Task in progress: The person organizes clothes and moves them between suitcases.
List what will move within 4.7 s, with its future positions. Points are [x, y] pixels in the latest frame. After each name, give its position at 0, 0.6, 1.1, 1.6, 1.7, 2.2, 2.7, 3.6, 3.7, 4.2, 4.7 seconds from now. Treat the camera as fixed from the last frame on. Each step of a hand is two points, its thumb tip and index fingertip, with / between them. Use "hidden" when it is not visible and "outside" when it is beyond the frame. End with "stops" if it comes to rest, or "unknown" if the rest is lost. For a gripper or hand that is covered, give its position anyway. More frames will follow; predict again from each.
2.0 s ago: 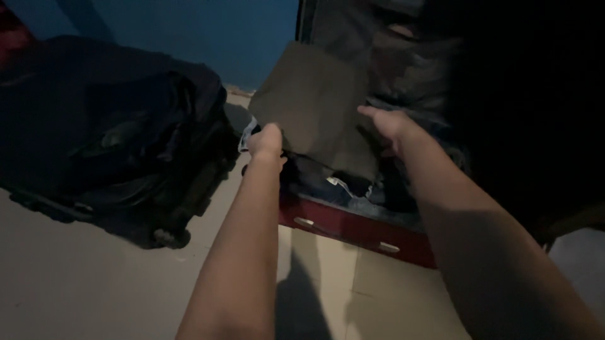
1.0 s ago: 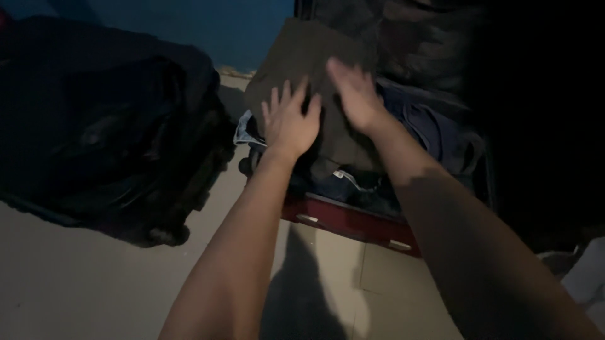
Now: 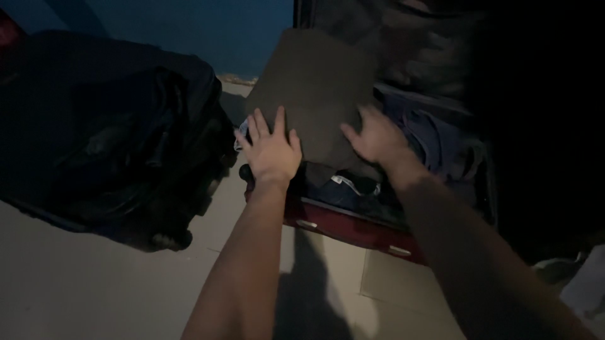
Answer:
folded olive-brown garment: [317, 96] [302, 98] [343, 169] stops
folded navy garment: [118, 142] [118, 142] [118, 142] [123, 128] [123, 126] [135, 128] [143, 128] [301, 76] [300, 78] [302, 64] [302, 64]
small dark green garment: [102, 144] [102, 144] [102, 144] [120, 135] [124, 132] [103, 125] [63, 126] [226, 99] [220, 87] [342, 95] [349, 91]
left hand: [294, 133]/[278, 106] [252, 147]/[236, 128] [120, 151]/[168, 171] [128, 140]/[64, 107] [140, 147]/[80, 127] [98, 139]/[66, 136] [55, 126]/[26, 136] [228, 97]/[199, 86] [227, 86]/[193, 73] [340, 79]/[313, 72] [339, 85]/[315, 67]
right hand: [339, 131]/[358, 109] [310, 132]/[338, 103] [222, 148]/[224, 116] [150, 139]/[193, 115] [151, 143]/[193, 115] [165, 141]/[185, 130] [187, 112]/[204, 102] [343, 101]/[358, 99] [336, 110]/[354, 103] [356, 67]/[347, 82] [366, 70]/[363, 68]

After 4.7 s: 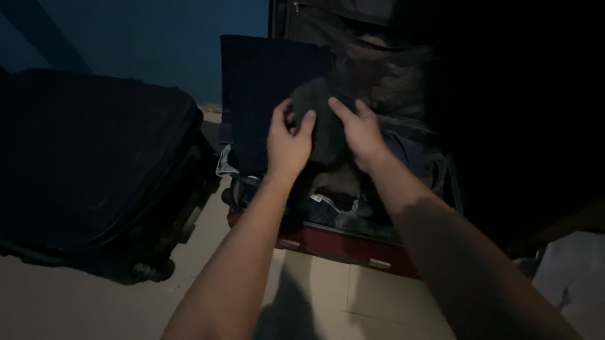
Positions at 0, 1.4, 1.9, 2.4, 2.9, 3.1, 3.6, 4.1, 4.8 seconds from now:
small dark green garment: [321, 118] [288, 114] stops
left hand: [311, 113]/[290, 99] [290, 130]/[268, 110] stops
right hand: [333, 100]/[332, 98] [291, 125]/[311, 116] [289, 127]/[309, 119] [289, 127]/[300, 120] [288, 127]/[305, 119] [288, 127]/[304, 119] [289, 128]/[309, 120] stops

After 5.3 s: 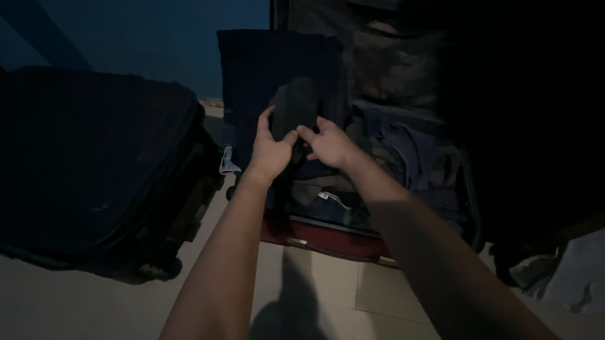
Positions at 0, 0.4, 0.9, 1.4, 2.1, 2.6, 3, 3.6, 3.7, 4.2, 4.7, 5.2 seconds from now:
folded navy garment: [278, 96] [278, 96] [278, 96] [281, 103] [276, 108] [291, 102] [276, 102] stops
small dark green garment: [295, 111] [315, 113] [369, 117] [389, 92] [344, 113] [349, 118] [306, 84] [283, 91] [283, 91] [278, 99] [282, 107] [282, 107]
left hand: [296, 132]/[274, 104] [317, 130]/[288, 112] [350, 118]/[350, 122] [336, 160]/[328, 132] [258, 174]/[277, 125] [301, 169]/[292, 112] [307, 115]/[275, 69] [288, 118]/[263, 86] [290, 121]/[263, 87] [283, 127]/[261, 94] [288, 135]/[267, 103] [286, 133]/[268, 106]
right hand: [297, 127]/[314, 117] [320, 110]/[320, 118] [360, 110]/[357, 108] [381, 97]/[391, 92] [341, 108]/[356, 110] [359, 116]/[368, 105] [330, 85]/[320, 81] [287, 119]/[300, 104] [290, 122]/[301, 106] [284, 128]/[296, 107] [285, 153]/[302, 121] [284, 146]/[298, 121]

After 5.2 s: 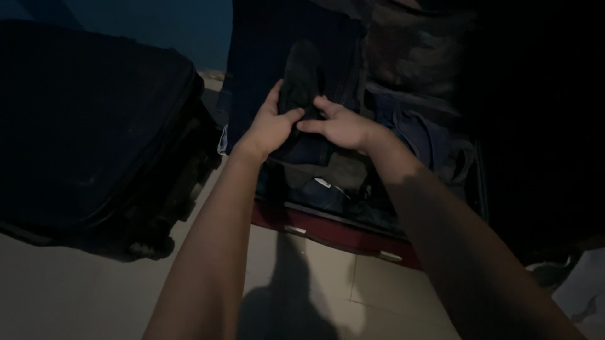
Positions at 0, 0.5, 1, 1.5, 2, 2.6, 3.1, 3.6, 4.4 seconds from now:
small dark green garment: [302, 80] [301, 80] [305, 86] [306, 98] stops
navy wheeled suitcase: [95, 137] [95, 137] [95, 137] [95, 137] [95, 137] [109, 133] [106, 143] [71, 147] [60, 153]
left hand: [301, 110]/[282, 78] [304, 107]/[282, 76] [290, 75]/[289, 73] [268, 76]/[269, 73] [179, 99]/[179, 97] [34, 185]/[12, 199] [13, 187]/[30, 200] outside outside/[4, 108]
right hand: [298, 125]/[314, 97] [313, 92]/[322, 95] [356, 52]/[333, 71] [362, 58]/[339, 66] [254, 95]/[245, 99] [97, 215]/[96, 177] [112, 215]/[101, 182] [42, 125]/[42, 91] [89, 83]/[49, 27]

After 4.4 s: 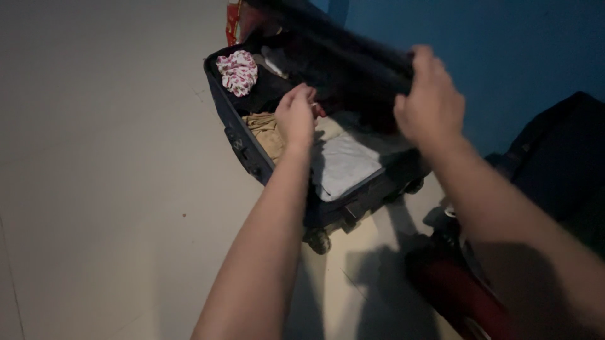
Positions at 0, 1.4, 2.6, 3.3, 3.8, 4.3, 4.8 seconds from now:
left hand: [302, 87]/[305, 84] [346, 60]/[354, 66] [319, 103]/[317, 106] [326, 176]/[317, 165] [324, 174]/[318, 165] [313, 155]/[310, 150] [303, 149]/[298, 141]
right hand: [399, 100]/[414, 52] [374, 115]/[423, 86] [386, 112]/[399, 101] [335, 191]/[346, 163] [338, 196]/[348, 162] stops

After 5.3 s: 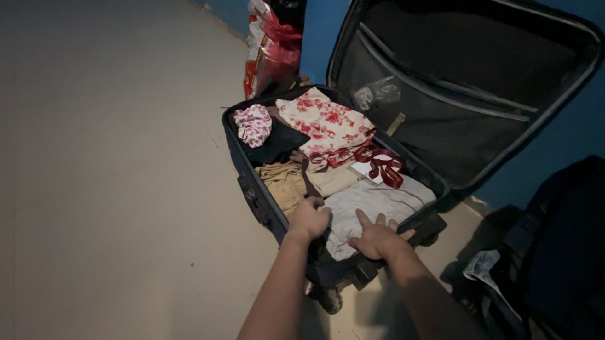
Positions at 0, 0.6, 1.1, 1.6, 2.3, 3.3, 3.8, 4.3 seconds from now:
left hand: [328, 209]/[320, 202] [342, 248]/[332, 213] [332, 205]/[327, 209] [326, 199]/[319, 209] [341, 225]/[315, 207] [328, 220]/[321, 209] [335, 210]/[327, 198] [335, 213]/[328, 201]
right hand: [347, 242]/[360, 208] [342, 239]/[361, 206] [338, 248]/[360, 203] [340, 240]/[360, 204] [361, 227]/[368, 208] [352, 210]/[368, 207] [346, 216]/[368, 202] [345, 219]/[368, 202]

